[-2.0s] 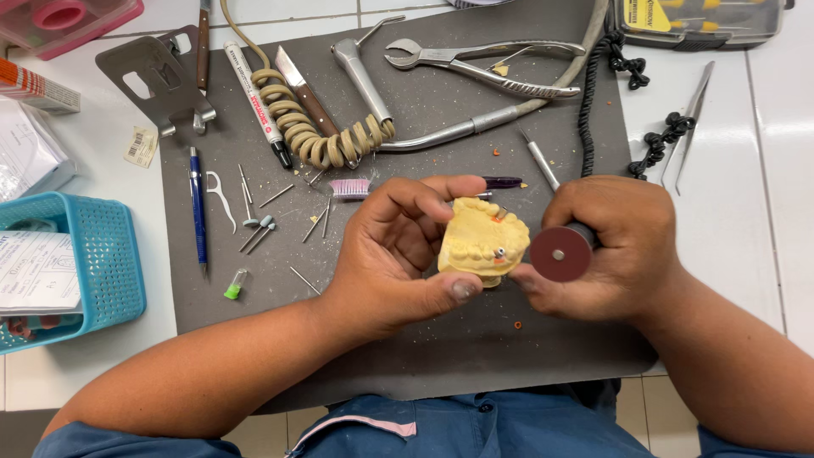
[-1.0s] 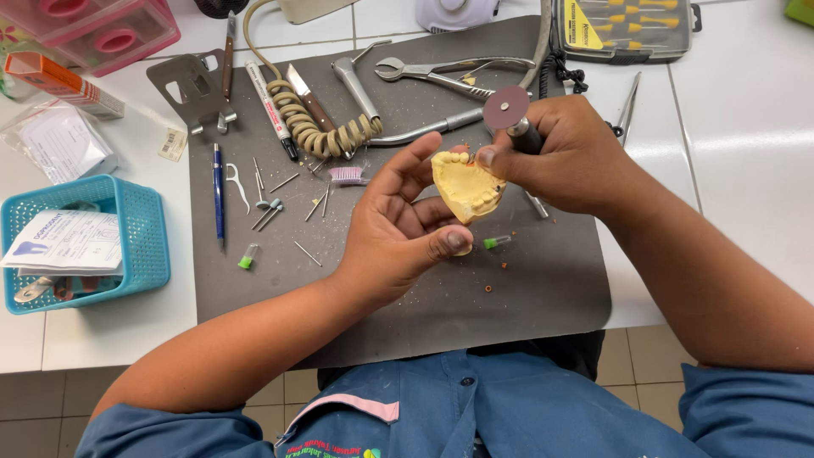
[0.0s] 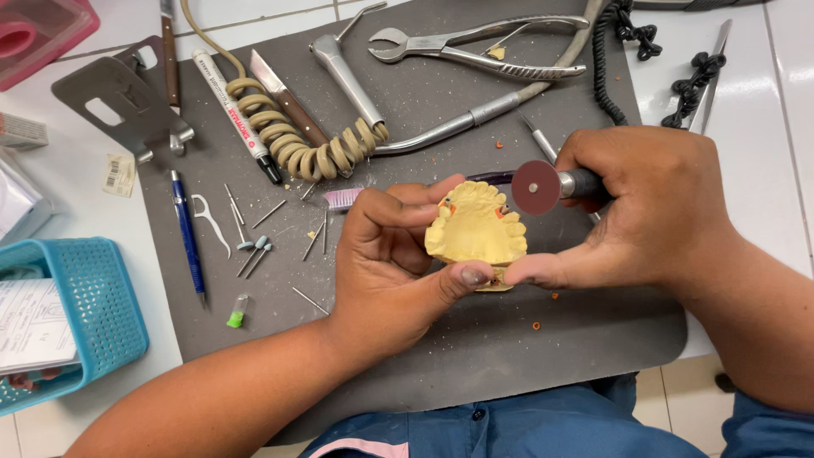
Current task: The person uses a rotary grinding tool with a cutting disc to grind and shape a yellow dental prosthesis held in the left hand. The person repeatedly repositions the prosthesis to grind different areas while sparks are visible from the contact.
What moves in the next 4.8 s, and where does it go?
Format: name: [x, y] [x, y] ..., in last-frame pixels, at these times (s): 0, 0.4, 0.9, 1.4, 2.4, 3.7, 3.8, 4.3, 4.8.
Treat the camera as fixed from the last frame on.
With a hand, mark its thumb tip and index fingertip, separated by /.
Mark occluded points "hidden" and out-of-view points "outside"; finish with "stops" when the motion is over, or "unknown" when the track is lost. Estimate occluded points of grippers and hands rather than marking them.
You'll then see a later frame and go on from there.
yellow upper dental cast with metal posts: [476, 226] [478, 250] [485, 249] [489, 246] [503, 243] [505, 242] stops
rotary grinding tool with red cutting disc: [575, 184] [576, 209] [575, 205] [578, 202] [593, 199] [599, 201] [600, 201] [610, 194] [610, 195]
left hand: [475, 272]/[426, 227] [477, 307]/[422, 261] [480, 306]/[432, 261] [483, 302]/[441, 255] [501, 300]/[462, 251] [501, 298]/[461, 248] [503, 299]/[463, 251] [509, 291]/[471, 248] [510, 293]/[476, 246]
right hand: [510, 278]/[575, 191] [517, 302]/[588, 210] [527, 306]/[591, 213] [529, 301]/[589, 211] [542, 295]/[593, 207] [543, 293]/[596, 207] [542, 293]/[596, 207] [546, 288]/[604, 200] [547, 289]/[601, 203]

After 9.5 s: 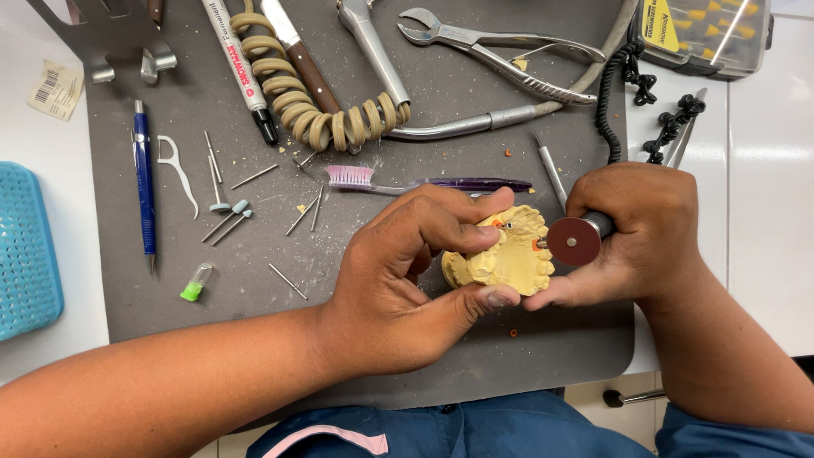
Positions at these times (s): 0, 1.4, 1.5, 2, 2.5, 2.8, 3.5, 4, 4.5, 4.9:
yellow upper dental cast with metal posts: [511, 251] [452, 199] [450, 198] [448, 195] [457, 208] [461, 211] [460, 210] [463, 211] stops
rotary grinding tool with red cutting disc: [596, 226] [628, 132] [608, 153] [609, 166] [589, 180] [584, 188] [586, 195] [588, 199] [590, 199] [597, 205]
left hand: [505, 300]/[479, 252] [453, 231]/[429, 175] [450, 228]/[431, 176] [449, 223]/[427, 171] [452, 242]/[430, 180] [455, 245]/[442, 179] [456, 243]/[441, 180] [458, 245]/[443, 185] stops
right hand: [519, 298]/[586, 228] [578, 162]/[622, 174] [563, 185]/[604, 186] [572, 207]/[598, 200] [541, 216]/[584, 203] [537, 229]/[573, 203] [544, 238]/[573, 207] [545, 240]/[576, 211] [549, 238]/[576, 212] [546, 235]/[584, 221]

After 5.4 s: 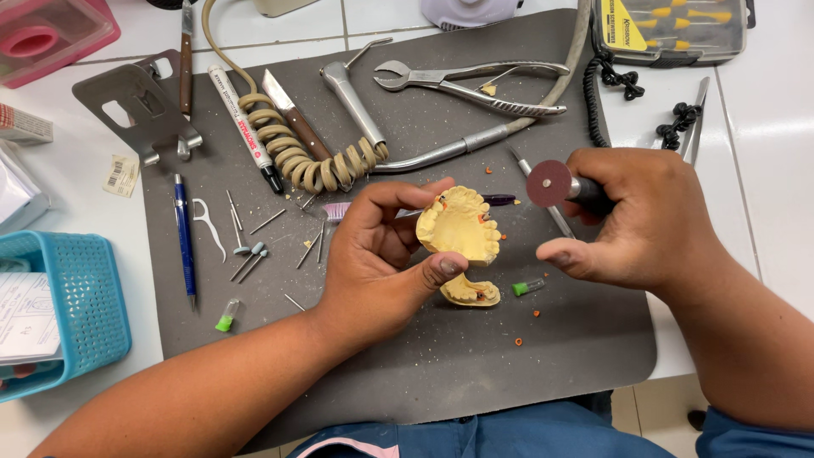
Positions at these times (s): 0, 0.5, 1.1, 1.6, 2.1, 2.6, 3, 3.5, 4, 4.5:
yellow upper dental cast with metal posts: [458, 225] [463, 249] [465, 258] [473, 273] [479, 277] [482, 277] [484, 277] [486, 277] stops
rotary grinding tool with red cutting disc: [585, 191] [566, 216] [568, 228] [567, 243] [569, 247] [573, 246] [575, 245] [579, 246] stops
left hand: [457, 262]/[431, 203] [449, 283]/[421, 231] [452, 288]/[423, 237] [469, 328]/[426, 277] [473, 334]/[434, 286] [475, 335]/[437, 290] [478, 334]/[440, 289] [483, 334]/[445, 289] [485, 333]/[447, 290] [488, 330]/[452, 287]
right hand: [531, 255]/[584, 206] [502, 303]/[564, 221] [503, 316]/[567, 235] [511, 322]/[579, 239] [513, 326]/[578, 242] [517, 325]/[582, 242] [520, 324]/[582, 241] [519, 323]/[586, 242] [521, 320]/[585, 239] [525, 320]/[588, 238]

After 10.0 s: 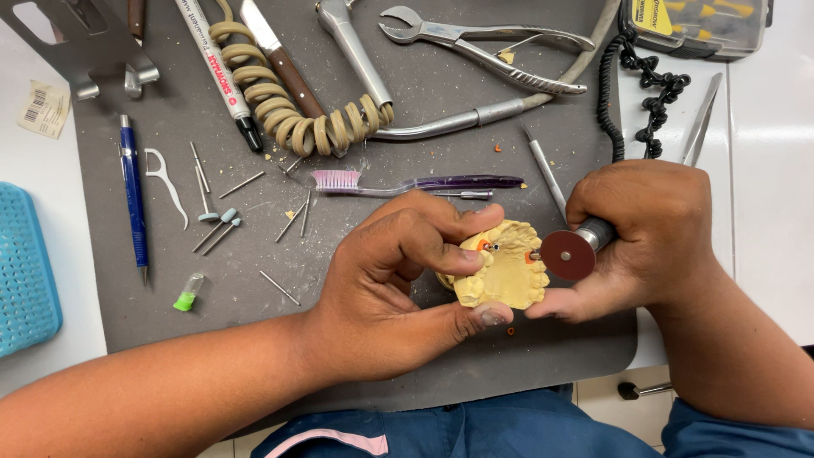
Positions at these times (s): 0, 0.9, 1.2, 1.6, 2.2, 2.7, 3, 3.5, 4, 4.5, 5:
yellow upper dental cast with metal posts: [501, 266] [486, 245] [482, 247] [482, 267] [474, 271] [473, 264] [473, 263] stops
rotary grinding tool with red cutting disc: [593, 234] [604, 235] [582, 240] [577, 251] [562, 259] [558, 258] [560, 256] [564, 248] stops
left hand: [494, 322]/[463, 279] [460, 251]/[472, 195] [475, 293]/[479, 199] [457, 296]/[480, 221] [464, 319]/[469, 210] [466, 317]/[467, 206] [471, 314]/[468, 205] [470, 310]/[469, 207] [473, 309]/[471, 207] stops
right hand: [524, 308]/[592, 230] [515, 299]/[594, 239] [495, 301]/[576, 243] [488, 326]/[573, 254] [490, 321]/[565, 256] [489, 314]/[565, 255] [490, 311]/[560, 253] [497, 296]/[561, 244] stops

